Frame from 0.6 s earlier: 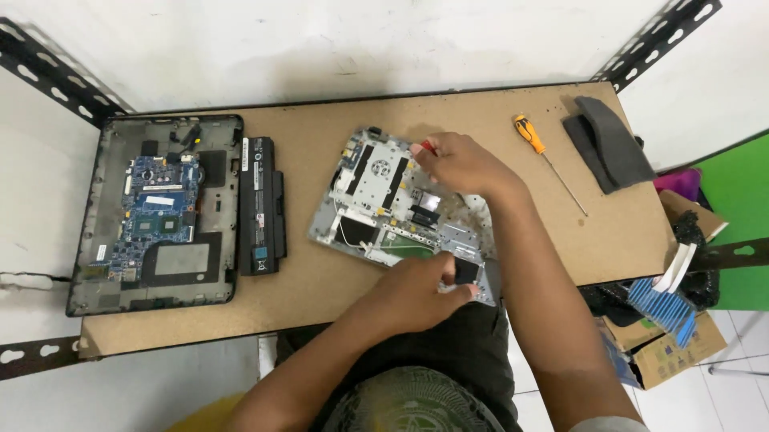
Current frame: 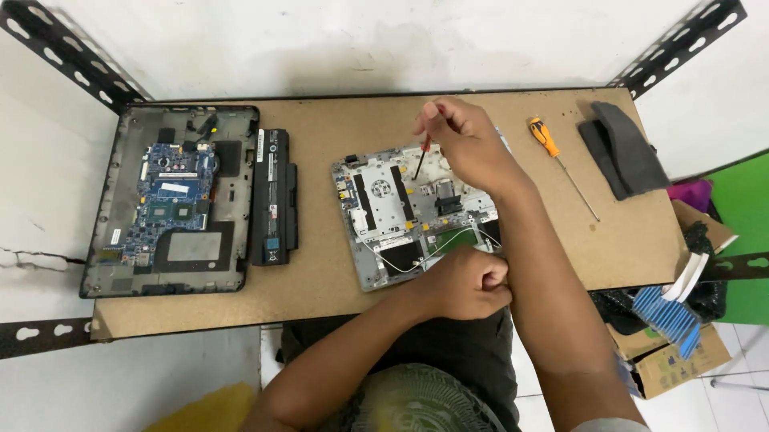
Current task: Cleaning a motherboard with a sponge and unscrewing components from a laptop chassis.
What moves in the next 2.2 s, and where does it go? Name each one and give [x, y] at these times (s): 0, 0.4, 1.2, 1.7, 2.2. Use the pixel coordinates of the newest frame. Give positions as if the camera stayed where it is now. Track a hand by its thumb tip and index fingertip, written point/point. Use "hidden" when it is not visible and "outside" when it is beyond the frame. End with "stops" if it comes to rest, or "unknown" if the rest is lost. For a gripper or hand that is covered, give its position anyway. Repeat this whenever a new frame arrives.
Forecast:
silver laptop chassis: [430, 209] [437, 204] [451, 200] stops
red-handled screwdriver: [425, 146] [375, 145] [382, 131] [368, 139] [368, 142]
left hand: [504, 288]/[475, 286] [359, 205]/[344, 206] [347, 177]/[351, 157] [338, 151]/[348, 148] [338, 152]/[350, 149]
right hand: [427, 100]/[414, 130] [363, 145]/[361, 149] [372, 131]/[373, 99] [365, 142]/[350, 114] [367, 141]/[348, 116]

